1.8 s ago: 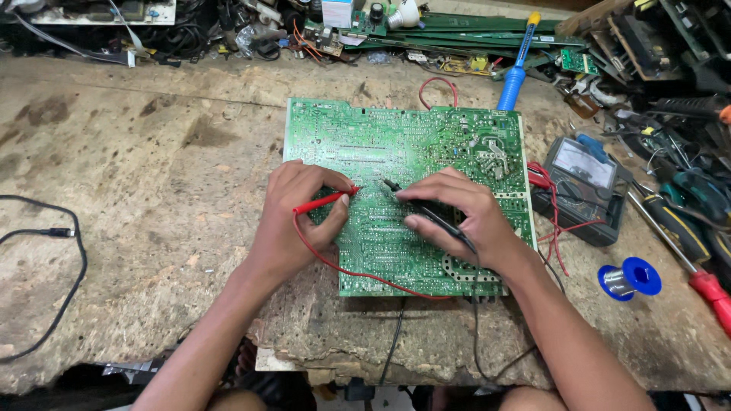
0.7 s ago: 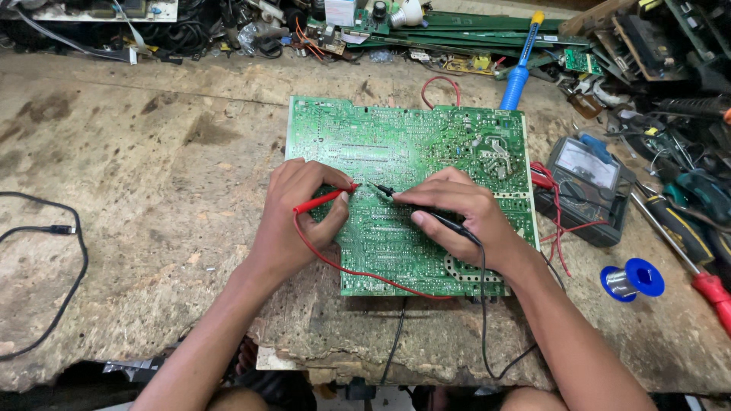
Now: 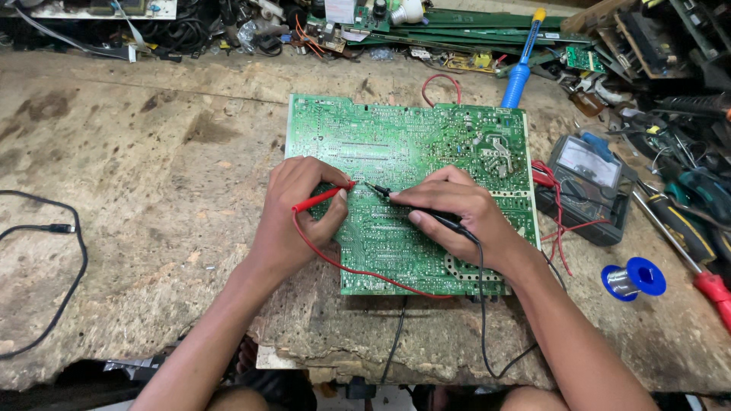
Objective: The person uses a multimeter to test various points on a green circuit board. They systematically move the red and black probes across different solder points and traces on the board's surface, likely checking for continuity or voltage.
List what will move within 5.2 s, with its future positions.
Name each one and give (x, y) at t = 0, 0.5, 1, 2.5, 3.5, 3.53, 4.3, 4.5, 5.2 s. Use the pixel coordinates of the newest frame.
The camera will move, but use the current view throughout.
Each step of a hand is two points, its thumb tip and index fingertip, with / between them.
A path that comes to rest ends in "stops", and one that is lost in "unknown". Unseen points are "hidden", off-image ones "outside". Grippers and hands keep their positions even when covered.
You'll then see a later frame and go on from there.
red multimeter probe: (323, 196) (321, 197) (320, 197) (317, 203) (321, 204) (321, 204) (324, 204) (324, 202) (401, 183)
black multimeter probe: (425, 210) (423, 209) (423, 210) (422, 215) (427, 216) (427, 217) (429, 216) (431, 216) (490, 177)
left hand: (343, 195)/(346, 189) (341, 193)/(345, 187) (342, 194)/(343, 190) (338, 198)/(337, 194) (342, 202)/(342, 197) (342, 202)/(342, 197) (345, 202)/(343, 197) (346, 201)/(346, 194) (427, 182)/(428, 169)
right hand: (412, 215)/(393, 202) (410, 214)/(390, 201) (410, 215)/(392, 204) (410, 224)/(394, 213) (416, 222)/(398, 212) (416, 222)/(398, 212) (419, 221)/(400, 212) (422, 221)/(403, 212) (465, 173)/(460, 160)

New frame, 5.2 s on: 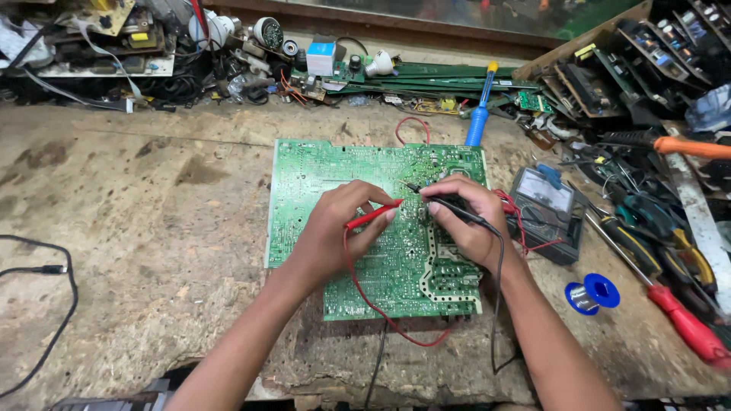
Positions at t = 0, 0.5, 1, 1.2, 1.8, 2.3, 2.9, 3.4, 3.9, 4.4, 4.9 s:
black multimeter probe: (450, 207) (482, 192) (480, 202) (483, 201) (473, 209) (466, 215) (469, 216) (467, 217) (467, 217) (476, 216) (477, 218)
left hand: (395, 212)/(395, 201) (387, 224)/(389, 210) (397, 226)/(398, 216) (399, 225)/(401, 214) (398, 216)/(400, 206) (393, 215)/(396, 206) (392, 217)/(394, 206) (394, 218)/(397, 207) (394, 220)/(397, 209) (395, 221)/(398, 210) (396, 226)/(398, 217)
right hand: (429, 204)/(424, 193) (459, 186)/(444, 191) (461, 193)/(450, 187) (456, 196)/(448, 188) (453, 201)/(445, 195) (448, 209)/(442, 206) (451, 209)/(445, 208) (449, 210)/(443, 209) (450, 210)/(444, 208) (455, 207)/(450, 208) (456, 209)/(450, 213)

